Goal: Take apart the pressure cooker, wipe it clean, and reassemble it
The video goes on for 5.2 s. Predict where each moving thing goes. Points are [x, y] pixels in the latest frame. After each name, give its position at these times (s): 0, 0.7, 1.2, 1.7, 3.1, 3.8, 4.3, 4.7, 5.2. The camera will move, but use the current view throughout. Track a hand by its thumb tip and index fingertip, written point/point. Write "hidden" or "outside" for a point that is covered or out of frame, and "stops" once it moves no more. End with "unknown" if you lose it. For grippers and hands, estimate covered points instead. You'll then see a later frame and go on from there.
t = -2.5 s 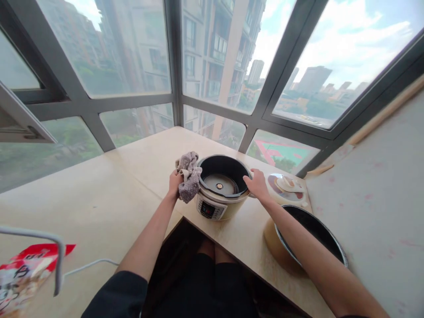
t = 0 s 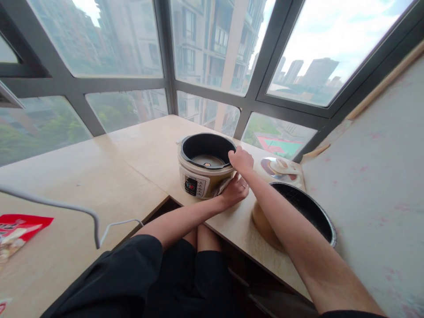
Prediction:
gray-purple and beige cloth: [225, 185] [240, 193] [231, 199] [193, 181] [223, 201] [180, 193] [190, 212] [191, 226] [208, 213]
left hand: [244, 188]/[247, 186] [238, 199]/[242, 197] [218, 203]/[228, 202] [182, 181]/[182, 170] [213, 200]/[224, 189] [171, 186]/[173, 175] [182, 206]/[184, 196] [187, 213]/[189, 201] [205, 202]/[203, 192]
right hand: [233, 152]/[235, 152] [232, 152]/[235, 152] [233, 152]/[235, 152] [233, 152]/[235, 153] [233, 153]/[235, 153] [233, 153]/[235, 153] [234, 153]/[235, 153] [232, 151]/[236, 148] [216, 214]/[224, 191]

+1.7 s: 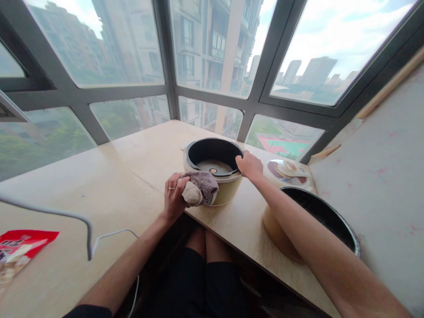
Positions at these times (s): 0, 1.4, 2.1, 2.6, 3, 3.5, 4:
gray-purple and beige cloth: [201, 189] [233, 210] [187, 201] [198, 221] [201, 237] [219, 224] [242, 223]
left hand: [189, 189]/[189, 178] [223, 208]/[234, 197] [178, 195]/[179, 183] [190, 215]/[191, 204] [196, 223]/[197, 210] [216, 212]/[213, 200] [246, 233]/[244, 207]
right hand: [240, 157]/[242, 157] [241, 157]/[243, 158] [241, 158]/[242, 158] [241, 157]/[242, 158] [240, 156]/[244, 152] [228, 226]/[235, 200] [228, 239]/[236, 210]

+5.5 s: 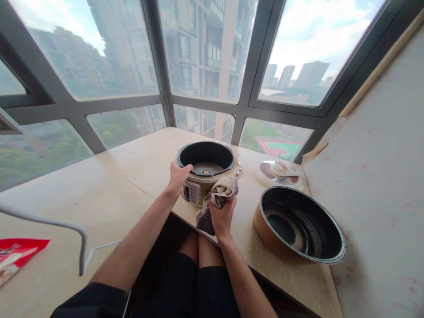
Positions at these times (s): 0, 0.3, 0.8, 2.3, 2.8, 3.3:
cream and gold pressure cooker body: hidden [204, 174] [201, 177] [198, 175] [200, 177] [201, 182]
gray-purple and beige cloth: [217, 200] [220, 204] [228, 202] hidden [223, 204] [236, 196]
right hand: [212, 197]/[225, 188] [216, 199]/[228, 190] [225, 194]/[233, 187] unknown

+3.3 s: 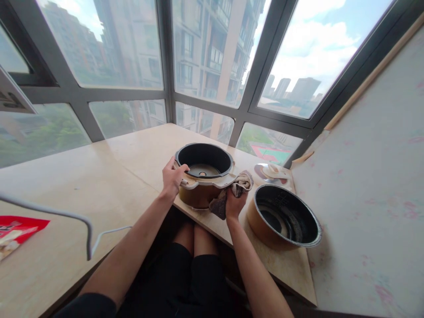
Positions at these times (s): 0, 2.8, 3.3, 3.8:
cream and gold pressure cooker body: [203, 176] [194, 175] [185, 174] [181, 176]
gray-purple and beige cloth: [234, 191] [226, 188] [221, 179] [220, 176]
left hand: [187, 166]/[183, 158] [176, 168]/[173, 163] [161, 159]/[163, 153] [159, 152]/[160, 151]
right hand: [230, 187]/[240, 183] [223, 184]/[229, 181] [218, 175]/[221, 174] [214, 176]/[219, 173]

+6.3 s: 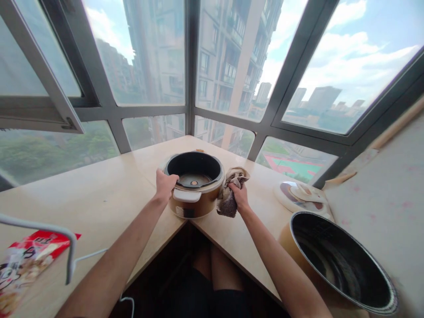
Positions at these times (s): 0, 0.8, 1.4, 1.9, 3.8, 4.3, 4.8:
cream and gold pressure cooker body: [194, 184] [188, 178] [190, 178] [189, 180] [192, 184] [222, 193] [232, 193]
gray-purple and beige cloth: [231, 191] [222, 183] [220, 205] [227, 195] [262, 243] stops
left hand: [177, 177]/[170, 171] [166, 165]/[166, 163] [170, 162]/[175, 158] [169, 161]/[177, 158] [166, 168]/[158, 166] [197, 169]/[191, 165] [211, 163]/[208, 160]
right hand: [229, 183]/[232, 181] [221, 179]/[224, 178] [219, 197]/[220, 193] [224, 189]/[227, 185] [221, 160]/[221, 163] [257, 177]/[257, 178] [269, 187]/[267, 188]

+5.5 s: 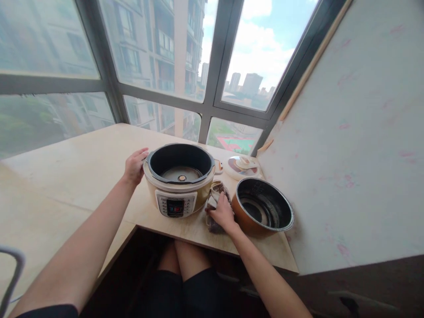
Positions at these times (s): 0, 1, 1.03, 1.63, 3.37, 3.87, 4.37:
gray-purple and beige cloth: [216, 208] [239, 243] [241, 245] [268, 255] hidden [280, 220] hidden
gold inner pot with black lining: [262, 208] [262, 208] [262, 208] [265, 204] [256, 217] [248, 190] [253, 182]
left hand: [149, 153]/[149, 150] [133, 161]/[127, 159] [129, 164]/[122, 161] [244, 204]/[241, 190] [230, 219]/[233, 214] [232, 204]/[238, 199] [230, 204]/[232, 203]
right hand: [209, 210]/[221, 192] [245, 254]/[241, 230] [246, 254]/[243, 230] [273, 254]/[277, 240] unknown

